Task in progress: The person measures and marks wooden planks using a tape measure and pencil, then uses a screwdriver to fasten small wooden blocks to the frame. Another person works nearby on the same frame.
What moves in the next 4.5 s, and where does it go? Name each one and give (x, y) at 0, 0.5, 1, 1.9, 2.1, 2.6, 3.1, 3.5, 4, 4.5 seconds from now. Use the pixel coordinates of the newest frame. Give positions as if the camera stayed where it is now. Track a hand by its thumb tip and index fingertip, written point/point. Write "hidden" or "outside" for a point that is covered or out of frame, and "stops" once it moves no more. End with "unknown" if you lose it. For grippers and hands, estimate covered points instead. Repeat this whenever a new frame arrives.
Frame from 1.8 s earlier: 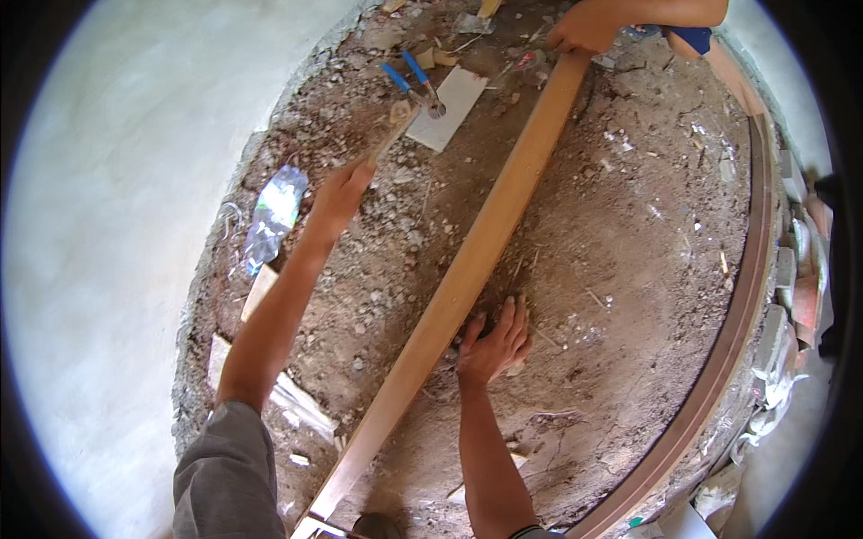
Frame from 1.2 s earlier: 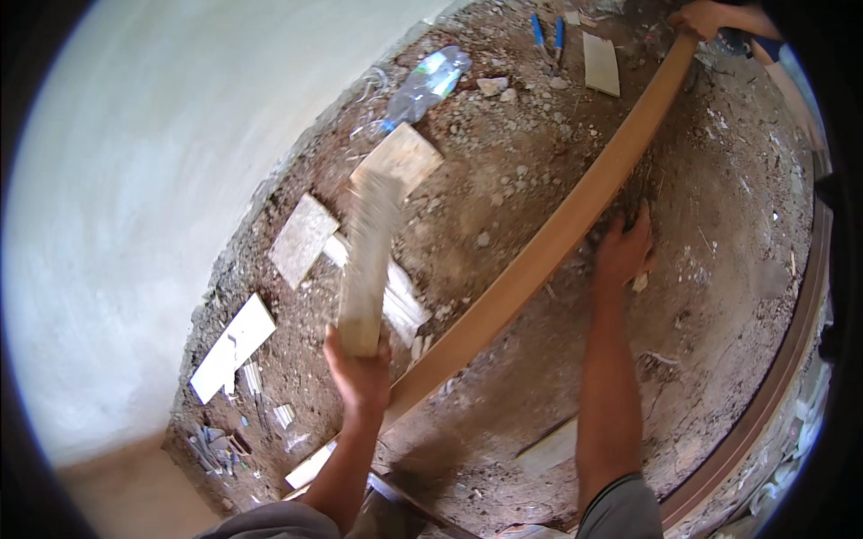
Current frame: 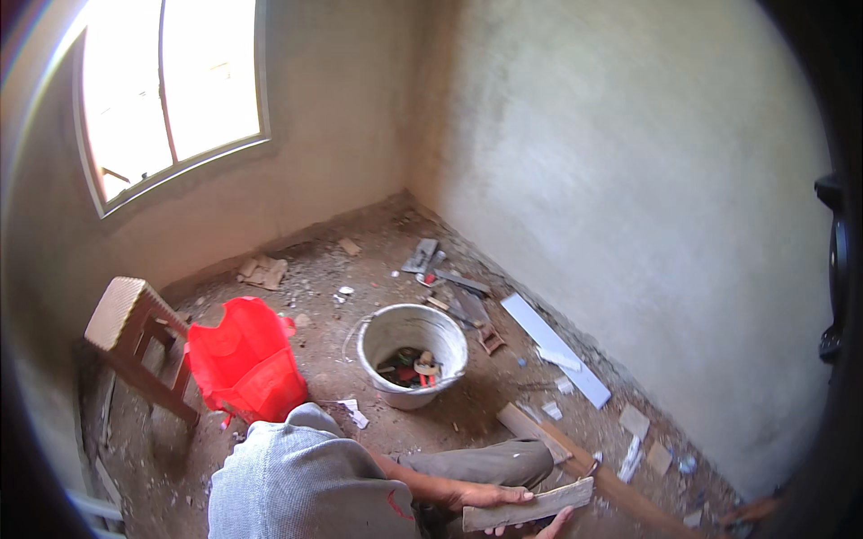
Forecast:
short pale wooden slat: (529, 507) (505, 468) (532, 457) (505, 490) (504, 485) (508, 478) (509, 477) (534, 446) (542, 448) (540, 459)
chisel with black and orange handle: (580, 481) (569, 492) outside (513, 518) (563, 538) outside (528, 508) (542, 525) (498, 503) outside
left hand: (529, 496)/(528, 517) (502, 461)/(516, 482) (526, 440)/(533, 464) (513, 473)/(512, 487) (512, 468)/(511, 483) (514, 461)/(516, 473) (515, 461)/(520, 472) (527, 432)/(539, 450) (532, 442)/(545, 451) (531, 446)/(544, 467)
right hand: (543, 516)/(558, 509) (534, 498)/(548, 491) outside (492, 529)/(511, 533) outside outside (515, 520)/(538, 525) (526, 530)/(549, 534) (471, 519)/(501, 525) (504, 521)/(533, 524)

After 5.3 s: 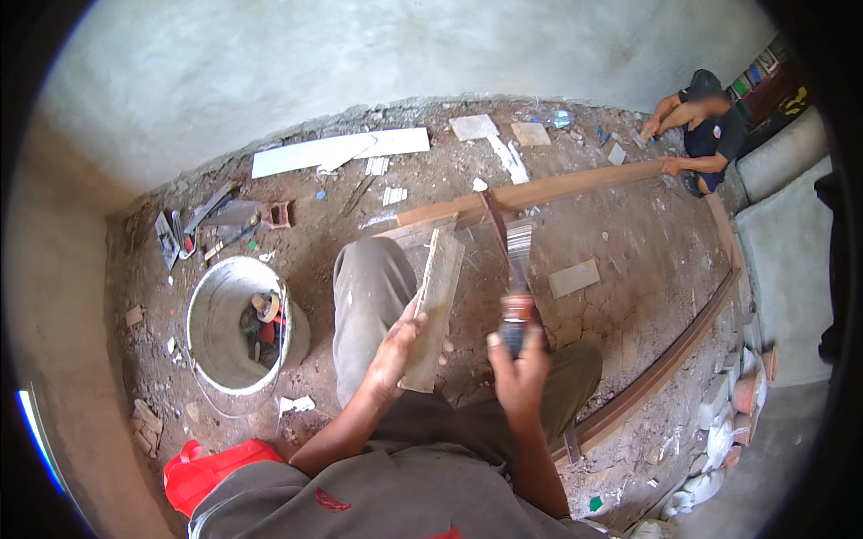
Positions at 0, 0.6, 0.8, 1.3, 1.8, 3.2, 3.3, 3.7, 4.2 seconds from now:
short pale wooden slat: (431, 311) (427, 309) (446, 266) (451, 292) (464, 201) (481, 497) (478, 495) (442, 498) (474, 484)
chisel with black and orange handle: (516, 296) (557, 341) (517, 290) (516, 295) (490, 346) (455, 324) (455, 324) hidden hidden
left hand: (421, 317)/(430, 292) (416, 313)/(426, 286) (442, 324)/(428, 272) (439, 294)/(458, 282) (474, 230)/(453, 186) (506, 328)/(523, 320) (505, 323)/(521, 315) (502, 308)/(520, 304) (497, 302)/(517, 304)
right hand: (500, 339)/(518, 318) (483, 341)/(501, 320) (492, 334)/(500, 314) (491, 338)/(513, 317) (483, 356)/(504, 342) (468, 499)/(478, 501) (467, 498)/(475, 499) (444, 501)/(447, 498) (481, 486)/(488, 485)

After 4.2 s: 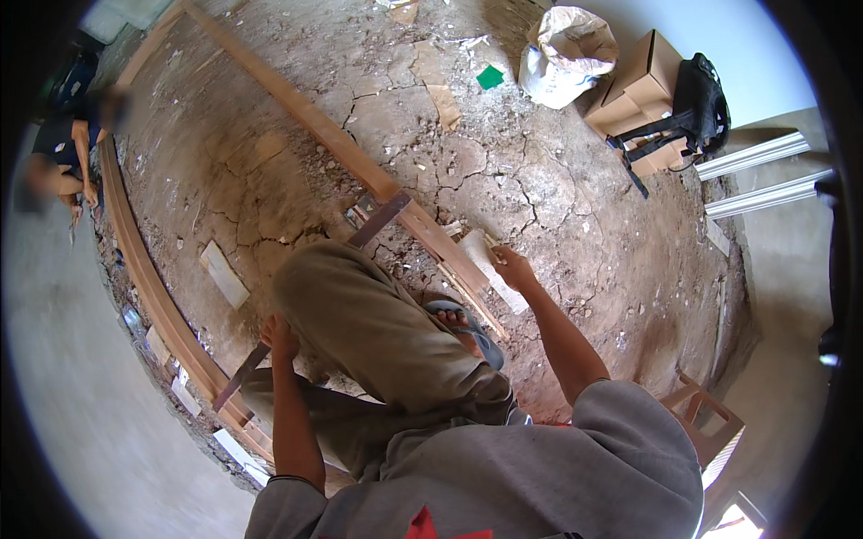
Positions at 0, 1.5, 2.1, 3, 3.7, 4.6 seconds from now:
left hand: (290, 331)/(282, 308) (322, 294)/(300, 284) stops
right hand: (493, 264)/(493, 249) (253, 339)/(245, 312) (267, 371)/(258, 351) (270, 344)/(261, 322) (268, 327)/(253, 306) (267, 332)/(252, 312)

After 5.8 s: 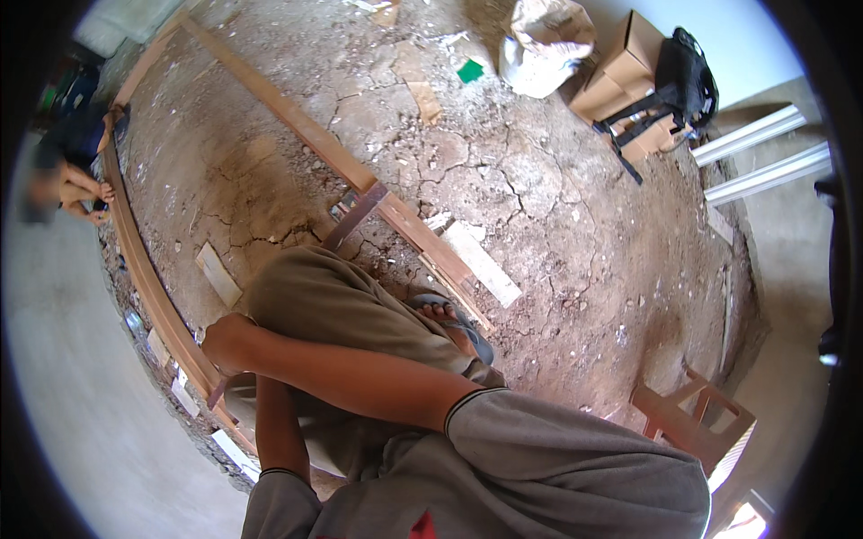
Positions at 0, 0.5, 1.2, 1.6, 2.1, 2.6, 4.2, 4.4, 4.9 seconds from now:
left hand: (286, 335)/(271, 324) (277, 331)/(262, 318) (289, 311)/(273, 295) (305, 301)/(288, 288) (240, 327)/(246, 302) (216, 393)/(215, 378) (399, 486)/(407, 496) (425, 515)/(425, 516) (458, 488)/(450, 497)
right hand: (233, 369)/(229, 356) (219, 351)/(217, 331) (243, 337)/(244, 321) (257, 334)/(257, 312) (253, 381)/(249, 366) (245, 362)/(244, 346) (279, 281)/(275, 270) (281, 280)/(275, 269) (297, 295)/(289, 280)

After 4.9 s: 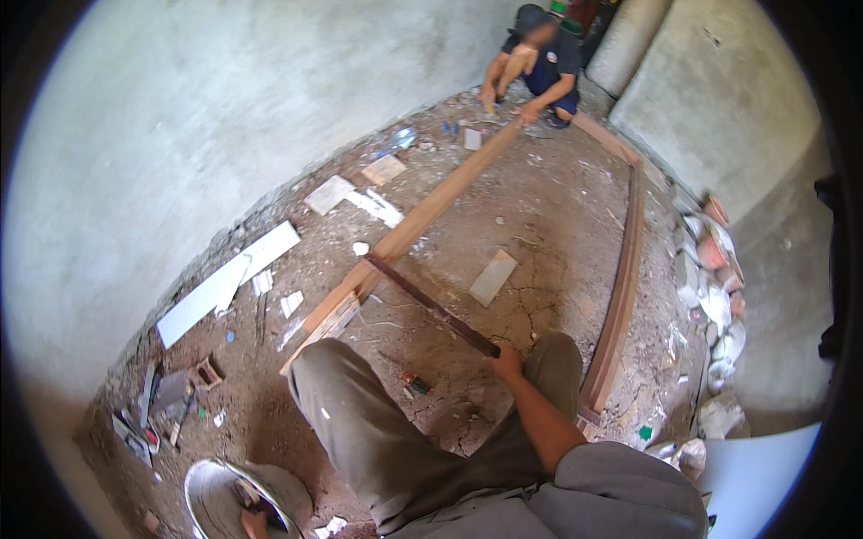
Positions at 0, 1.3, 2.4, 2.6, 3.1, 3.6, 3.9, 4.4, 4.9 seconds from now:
green tape measure with yellow blade: hidden (430, 429) (444, 477) (465, 436) (508, 456) (592, 512) (563, 505) (620, 424) (617, 384)
left hand: (264, 514)/(244, 503) (425, 439)/(427, 421) (457, 450)/(461, 454) (469, 407)/(467, 409) (331, 270)/(341, 277) (460, 137)/(461, 131) (663, 248)/(645, 229) (512, 309)/(502, 307) (535, 342)/(528, 310)
right hand: (487, 361)/(497, 351) (435, 440)/(428, 416) (598, 280)/(569, 274) (474, 390)/(454, 374) (485, 433)/(475, 434) (558, 495)/(550, 495) (572, 483)/(567, 483) (633, 404)/(627, 404) (627, 370)/(623, 372)

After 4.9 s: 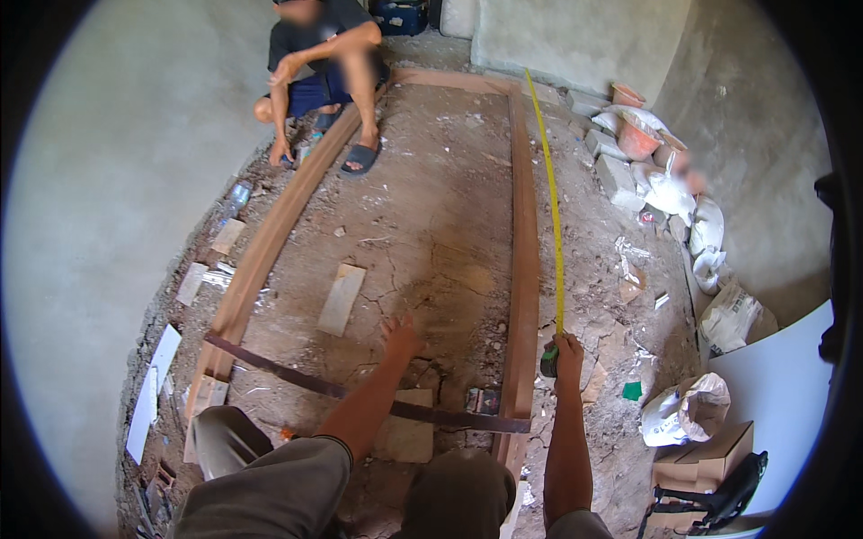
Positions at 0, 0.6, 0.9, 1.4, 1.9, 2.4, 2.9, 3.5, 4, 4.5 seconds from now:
green tape measure with yellow blade: (550, 358) (539, 235) (529, 198) (520, 205) (519, 218) (518, 221) (519, 214) (520, 214) (509, 236) (419, 419)
left hand: (426, 347)/(404, 314) (449, 350)/(403, 318) stops
right hand: (558, 336)/(553, 340) (542, 218)/(538, 221) (531, 185)/(526, 186) (523, 191)/(518, 193) (524, 203)/(519, 206) (522, 207)/(518, 211) (521, 200)/(516, 202) (524, 200)/(516, 204) (510, 214)/(504, 221) (443, 386)/(431, 397)

